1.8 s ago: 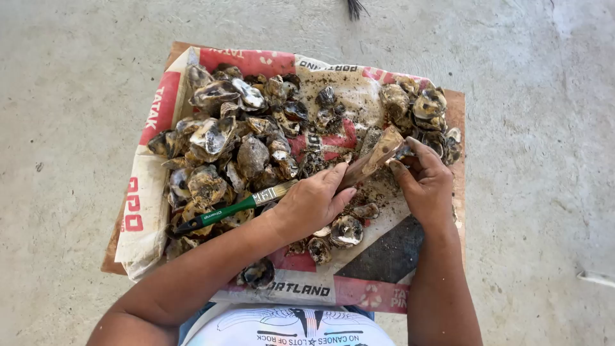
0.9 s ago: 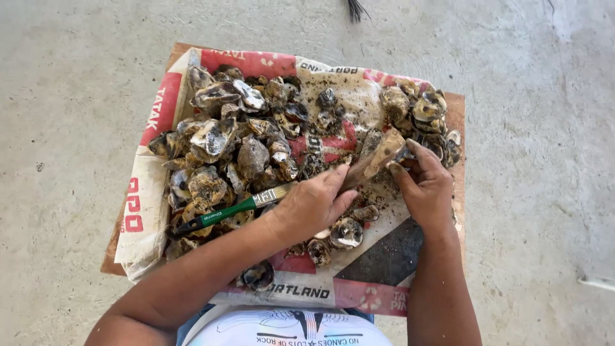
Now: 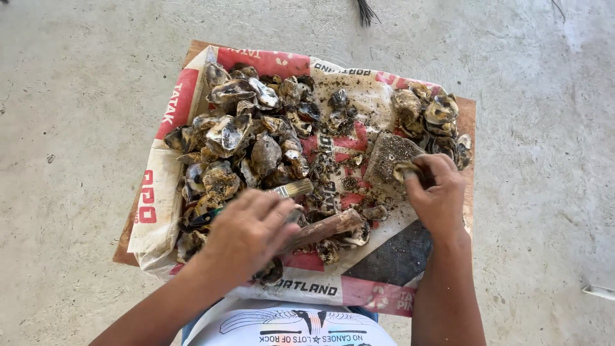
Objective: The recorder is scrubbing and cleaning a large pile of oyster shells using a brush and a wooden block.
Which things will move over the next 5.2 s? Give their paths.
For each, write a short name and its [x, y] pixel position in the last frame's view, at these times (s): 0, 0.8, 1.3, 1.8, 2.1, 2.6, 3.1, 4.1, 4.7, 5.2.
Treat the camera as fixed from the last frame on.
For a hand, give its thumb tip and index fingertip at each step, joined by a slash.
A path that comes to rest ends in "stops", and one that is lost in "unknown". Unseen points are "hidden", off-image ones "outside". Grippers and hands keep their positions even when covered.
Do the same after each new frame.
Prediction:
green-handled paintbrush: [269, 196] [273, 208] [280, 193] [363, 193] [366, 192] [363, 191] [371, 201] [372, 203] [365, 194] [357, 178]
small yellowish oyster shell: [407, 172] [396, 164] [394, 165] [391, 162] [389, 162] [392, 167] [397, 167] [399, 168] [395, 174] [386, 177]
left hand: [297, 228]/[290, 201] [263, 220]/[268, 191] [285, 203]/[280, 185] [360, 217]/[360, 193] [361, 235]/[362, 209] [348, 232]/[367, 211] [363, 254]/[371, 221] [362, 245]/[374, 223] [366, 239]/[369, 217] [346, 207]/[358, 202]
right hand: [411, 172]/[413, 164] [436, 158]/[413, 150] [417, 163]/[406, 145] [408, 171]/[406, 155] [409, 169]/[406, 153] [411, 171]/[404, 155] [419, 171]/[406, 154] [416, 172]/[405, 158] [410, 174]/[405, 158] [407, 175]/[397, 160]

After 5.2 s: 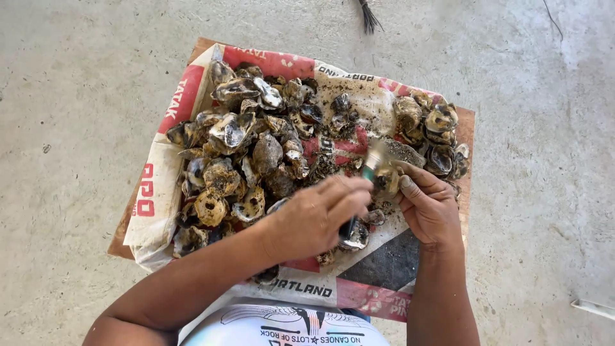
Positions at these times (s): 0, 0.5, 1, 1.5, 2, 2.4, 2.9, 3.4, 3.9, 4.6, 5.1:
green-handled paintbrush: [365, 177] [355, 186] [365, 199] [352, 180] [367, 186] [358, 182] [361, 197] [342, 174] [368, 187] [341, 182] [360, 197]
small yellowish oyster shell: [387, 181] [385, 189] [383, 190] [379, 185] [388, 172] [389, 170] [400, 175] [394, 179] stops
left hand: [348, 208]/[361, 203] [366, 212]/[372, 185] [366, 208]/[368, 187] [361, 187]/[360, 174] [361, 219]/[367, 200] [357, 230]/[365, 208] [356, 224]/[358, 216] [348, 195]/[345, 183] [369, 219]/[369, 209] [343, 196]/[340, 184] [363, 217]/[362, 205]
right hand: [408, 179]/[399, 164] [401, 185]/[395, 169] [403, 179]/[392, 173] [401, 178]/[381, 167] [410, 172]/[396, 167] [412, 175]/[407, 165] [397, 187]/[405, 150] [395, 192]/[409, 149] [393, 195]/[411, 148] [398, 194]/[417, 146] [401, 190]/[418, 155]

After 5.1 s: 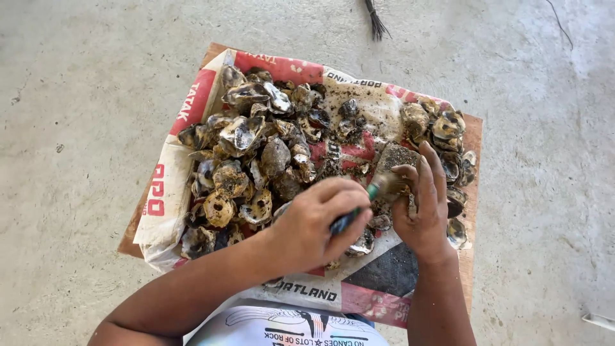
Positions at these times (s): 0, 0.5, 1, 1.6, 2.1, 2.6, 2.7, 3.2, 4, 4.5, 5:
green-handled paintbrush: [365, 198] [350, 186] [357, 189] [366, 192] [359, 197] [367, 199] [371, 201] [356, 200] [293, 215] [253, 220] [248, 234]
small yellowish oyster shell: [396, 185] [395, 177] [401, 181] [398, 182] [399, 175] [399, 177] [399, 179] [401, 178] [434, 204] stops
left hand: [368, 219]/[368, 207] [354, 208]/[352, 199] [361, 215]/[359, 207] [368, 217]/[367, 209] [356, 217]/[356, 199] [365, 226]/[362, 209] [372, 230]/[368, 215] [353, 228]/[351, 216] [287, 229]/[287, 216] [235, 236]/[229, 221] [223, 255]/[216, 228]
right hand: [405, 193]/[423, 158] [406, 187]/[417, 156] [404, 193]/[414, 157] [403, 193]/[443, 148] [394, 193]/[415, 150] [389, 195]/[418, 150] [389, 197]/[413, 152] [395, 196]/[418, 153] [451, 237]/[469, 206] [386, 201]/[397, 175] [270, 176]/[282, 134]

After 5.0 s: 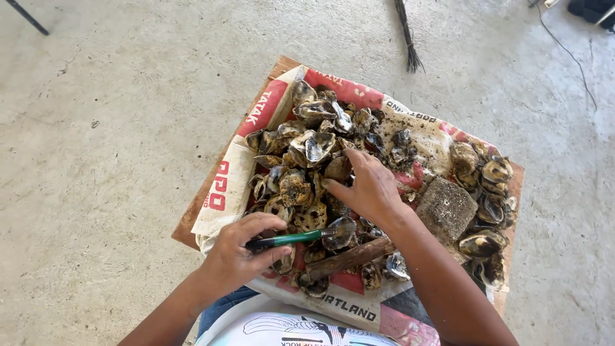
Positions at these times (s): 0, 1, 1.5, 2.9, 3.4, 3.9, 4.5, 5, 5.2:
green-handled paintbrush: [300, 237] [308, 226] [302, 201] stops
wooden stick: [350, 259] [350, 259] [353, 248] [442, 210] [452, 208] [429, 212] [448, 209] [459, 210] [440, 213]
gray-backed oval oyster shell: [338, 169] [461, 220] [464, 223] [459, 221] [457, 222] [458, 217] [458, 219] [462, 224] [456, 222]
left hand: [287, 254]/[284, 227] [301, 240]/[296, 222] [346, 285]/[349, 249] [437, 231]/[431, 207] [443, 232]/[439, 205] [426, 229]/[418, 207] [440, 233]/[432, 209] [446, 237]/[441, 208] [431, 233]/[424, 209]
right hand: [330, 186]/[348, 148] [464, 221]/[466, 197] [470, 214]/[472, 211] [447, 231]/[460, 208] stops

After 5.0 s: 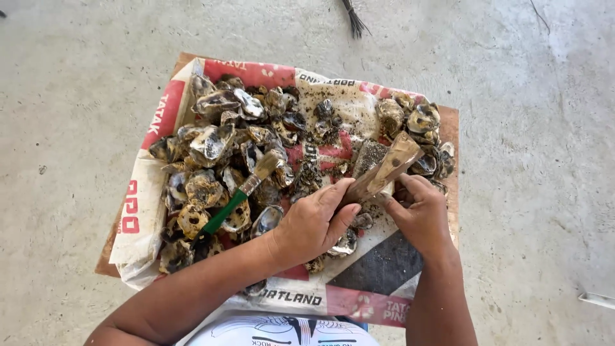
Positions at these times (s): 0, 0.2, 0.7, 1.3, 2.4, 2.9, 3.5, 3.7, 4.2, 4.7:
green-handled paintbrush: [234, 200] [234, 200] [234, 200] [249, 203] [357, 202] [350, 194] [349, 186] [354, 185] [361, 206] [334, 184]
wooden stick: [375, 177] [363, 183] [292, 240] [281, 259] hidden hidden hidden hidden hidden hidden
gray-backed oval oyster shell: [388, 189] [384, 188] [380, 182] [401, 181] [390, 164] [391, 167] [395, 172] [393, 174] [389, 169] [388, 175]
left hand: [355, 209]/[351, 179] [349, 207]/[342, 183] [276, 263]/[271, 235] [231, 237]/[220, 213] [325, 227]/[340, 199] [319, 225]/[331, 197] [320, 221]/[329, 191] [325, 211]/[342, 185] [333, 237]/[346, 209] [309, 220]/[318, 194]
right hand: [380, 197]/[388, 173] [382, 196]/[393, 171] [386, 186]/[394, 171] [407, 185]/[405, 162] [418, 172]/[403, 163] [413, 175]/[402, 163] [422, 173]/[405, 164] [419, 176]/[404, 168] [418, 178]/[401, 170] [416, 181]/[406, 168]

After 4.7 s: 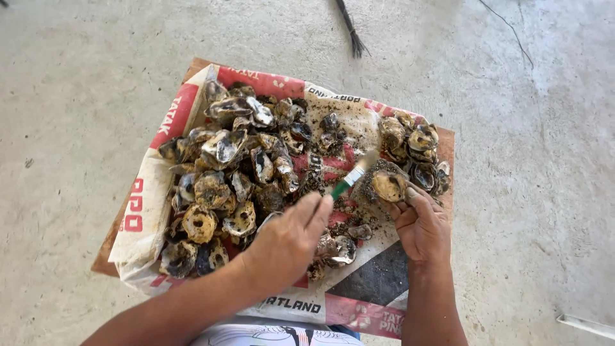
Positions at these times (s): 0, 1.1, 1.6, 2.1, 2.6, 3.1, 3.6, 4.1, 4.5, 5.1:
green-handled paintbrush: [337, 190] [357, 212] [345, 194] [351, 211] [341, 190] [341, 193] [345, 197] [362, 214] [344, 207] [396, 186]
gray-backed oval oyster shell: [389, 185] [390, 181] [390, 186] [393, 190] [397, 186] [402, 187] [414, 196] [416, 199] [414, 200] [391, 211]
left hand: [314, 222]/[325, 197] [331, 239]/[347, 215] [321, 225]/[336, 201] [328, 235]/[344, 216] [313, 228]/[329, 196] [313, 217]/[330, 198] [322, 223]/[334, 203] [327, 246]/[349, 218] [314, 229]/[338, 213] [363, 217]/[379, 201]
right hand: [415, 192]/[406, 180] [418, 189]/[403, 177] [412, 194]/[404, 178] [412, 196]/[403, 179] [418, 191]/[407, 170] [416, 191]/[403, 179] [418, 191]/[406, 186] [417, 193]/[399, 187] [419, 194]/[399, 190] [397, 200]/[381, 205]

